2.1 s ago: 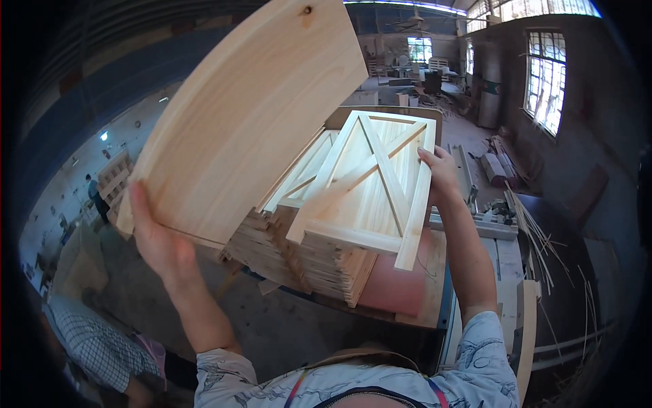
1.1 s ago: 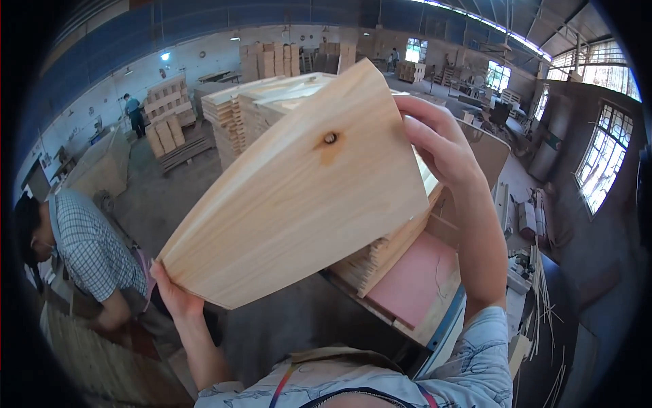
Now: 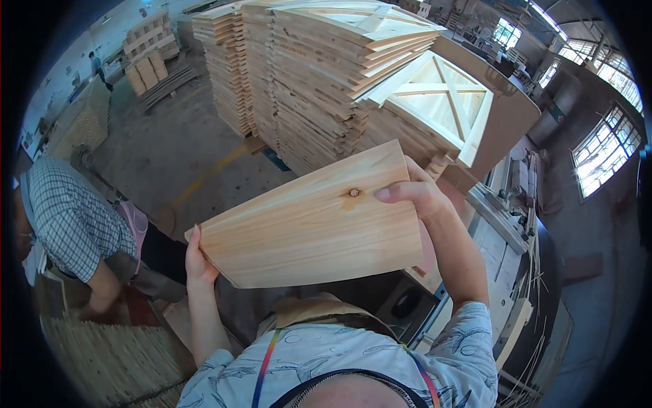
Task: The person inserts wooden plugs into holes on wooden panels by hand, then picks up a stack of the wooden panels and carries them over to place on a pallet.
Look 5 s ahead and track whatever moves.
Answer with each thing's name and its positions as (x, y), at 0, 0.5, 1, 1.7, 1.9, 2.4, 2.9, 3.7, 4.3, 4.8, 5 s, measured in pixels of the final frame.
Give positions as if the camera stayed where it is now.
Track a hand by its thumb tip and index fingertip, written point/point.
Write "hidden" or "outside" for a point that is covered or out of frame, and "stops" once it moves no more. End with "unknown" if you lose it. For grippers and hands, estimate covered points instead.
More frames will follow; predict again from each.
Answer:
cross-braced wooden panel with knot hole: (316, 224) (275, 250) (261, 262) (261, 266) (263, 266) (256, 271) (258, 247) (274, 244) (236, 243) (200, 253) (189, 245)
small round wooden plug: (354, 192) (293, 215) (269, 214) (266, 228) (265, 232) (263, 244) (289, 243) (334, 240) (290, 233) (207, 223) (181, 207)
left hand: (192, 225)/(214, 218) (242, 227)/(229, 200) (254, 229)/(252, 222) (265, 237)/(245, 231) (264, 235)/(245, 232) (254, 259)/(257, 240) (257, 263)/(249, 242) (297, 297)/(284, 248) (297, 300)/(279, 246) (192, 271)/(194, 231) (164, 258)/(177, 220)
right hand: (383, 194)/(360, 169) (317, 212)/(301, 191) (288, 205)/(269, 197) (288, 218)/(260, 213) (288, 220)/(261, 215) (292, 235)/(265, 224) (300, 179)/(291, 207) (349, 146)/(311, 182) (301, 138)/(275, 177) (246, 149)/(228, 160) (203, 221)/(190, 197)

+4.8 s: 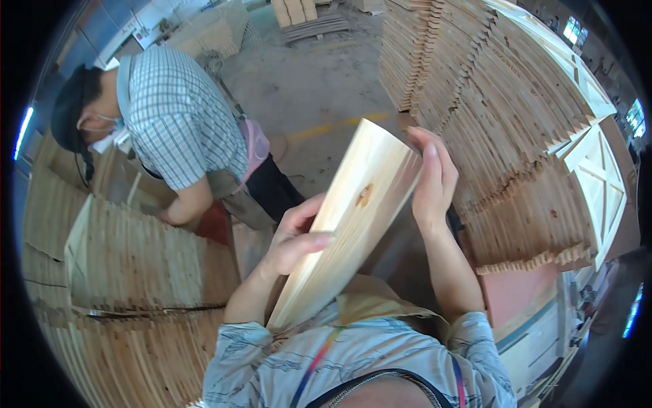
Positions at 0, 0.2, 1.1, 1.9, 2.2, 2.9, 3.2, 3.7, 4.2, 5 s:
cross-braced wooden panel with knot hole: (341, 224) (327, 209) (343, 213) (349, 211) (350, 225) (374, 264) (391, 244) (369, 242) (350, 238) (345, 269)
small round wooden plug: (364, 198) (335, 165) (357, 166) hidden hidden hidden hidden (332, 179) (319, 188) (270, 239)
left hand: (326, 242)/(342, 198) (294, 212)/(321, 174) (309, 206)/(342, 170) (334, 213)/(357, 166) (352, 201)/(368, 173) (405, 224)/(407, 214) (382, 206)/(385, 196) (321, 184)/(326, 170) (317, 196)/(311, 179) (273, 243)/(269, 235)
right hand: (436, 143)/(408, 142) (368, 199)/(368, 169) (364, 198)/(364, 173) (373, 197)/(385, 170) (368, 216)/(383, 185) (421, 234)/(439, 191) (478, 187)/(433, 172) (473, 174)/(424, 175) (467, 167)/(413, 178) (457, 167)/(422, 184)

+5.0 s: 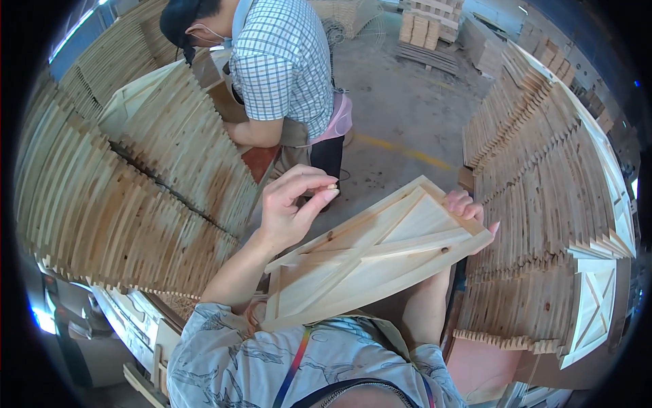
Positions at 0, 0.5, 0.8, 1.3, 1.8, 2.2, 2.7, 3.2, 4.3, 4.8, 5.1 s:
cross-braced wooden panel with knot hole: (365, 255) (348, 242) (344, 220) (329, 225) (327, 219) (339, 234) (354, 234) (345, 226) (304, 183) (270, 104) (296, 124)
small round wooden plug: (332, 187) (281, 170) (273, 171) hidden hidden hidden hidden hidden hidden hidden hidden
left hand: (332, 192)/(335, 182) (269, 171)/(280, 169) (265, 169)/(273, 168) (277, 208)/(281, 208) (292, 211)/(298, 211) (320, 226)/(324, 231) (325, 222)/(328, 229) (290, 180)/(295, 184) (282, 203)/(286, 207) (295, 238)/(303, 246) (318, 246)/(319, 254)
right hand: (497, 224)/(466, 221) (478, 202)/(446, 207) (463, 181)/(437, 194) (437, 154)/(420, 174) (414, 138)/(400, 162) (427, 154)/(409, 171) (429, 166)/(401, 185) (418, 146)/(393, 165) (377, 99)/(367, 125) outside/(360, 14) outside/(379, 36)

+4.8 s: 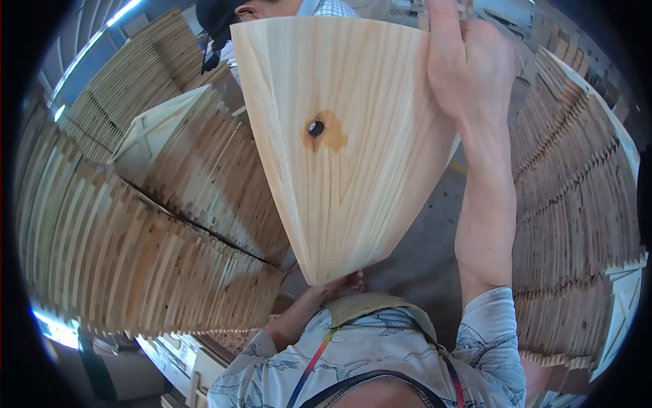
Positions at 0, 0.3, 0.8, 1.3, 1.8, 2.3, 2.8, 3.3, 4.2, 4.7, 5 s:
cross-braced wooden panel with knot hole: (346, 153) (373, 183) (397, 189) (401, 172) (418, 213) (412, 246) (410, 251) (408, 242) (384, 252) (360, 245) (367, 259)
small round wooden plug: hidden hidden hidden hidden hidden (363, 197) (412, 227) (442, 256) (371, 199) hidden hidden
left hand: (348, 269)/(356, 276) (367, 272)/(369, 280) (373, 279)/(374, 283) (367, 276)/(369, 281) (324, 224)/(330, 225) (353, 199)/(365, 193) (400, 227)/(405, 219) (428, 266)/(430, 256) (365, 198)/(371, 197) (356, 221)/(358, 219) (359, 201)/(360, 201)
right hand: outside/(440, 44) (439, 10)/(456, 70) outside/(481, 51) outside/(493, 44) (505, 83)/(493, 126) (486, 157)/(452, 181) (485, 165)/(445, 183) (496, 171)/(451, 186) (452, 165)/(420, 189) (440, 179)/(428, 208) (445, 210)/(439, 237)

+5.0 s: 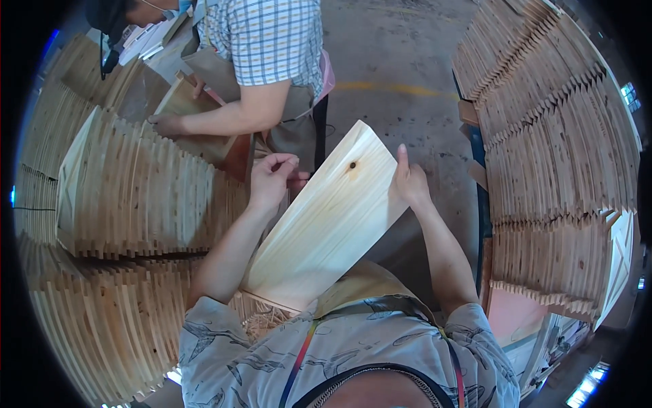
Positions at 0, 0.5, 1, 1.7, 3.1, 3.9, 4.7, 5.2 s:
cross-braced wooden panel with knot hole: (326, 219) (351, 238) (366, 247) (364, 248) (364, 249) (364, 251) (359, 246) (358, 259)
small round wooden plug: hidden hidden (362, 193) (414, 212) (408, 208) (407, 211) hidden hidden
left hand: (297, 162)/(299, 160) (338, 184)/(338, 182) (353, 186)/(355, 185) (373, 210)/(363, 195) (380, 224)/(368, 209) (380, 227)/(367, 210) (373, 221)/(360, 209) (386, 223)/(376, 210)
right hand: (399, 147)/(399, 175) (420, 192)/(421, 209) (369, 199)/(371, 190) (416, 216)/(419, 211) (412, 213)/(417, 209) (412, 213)/(415, 212) (401, 206)/(401, 203) (416, 216)/(415, 212)

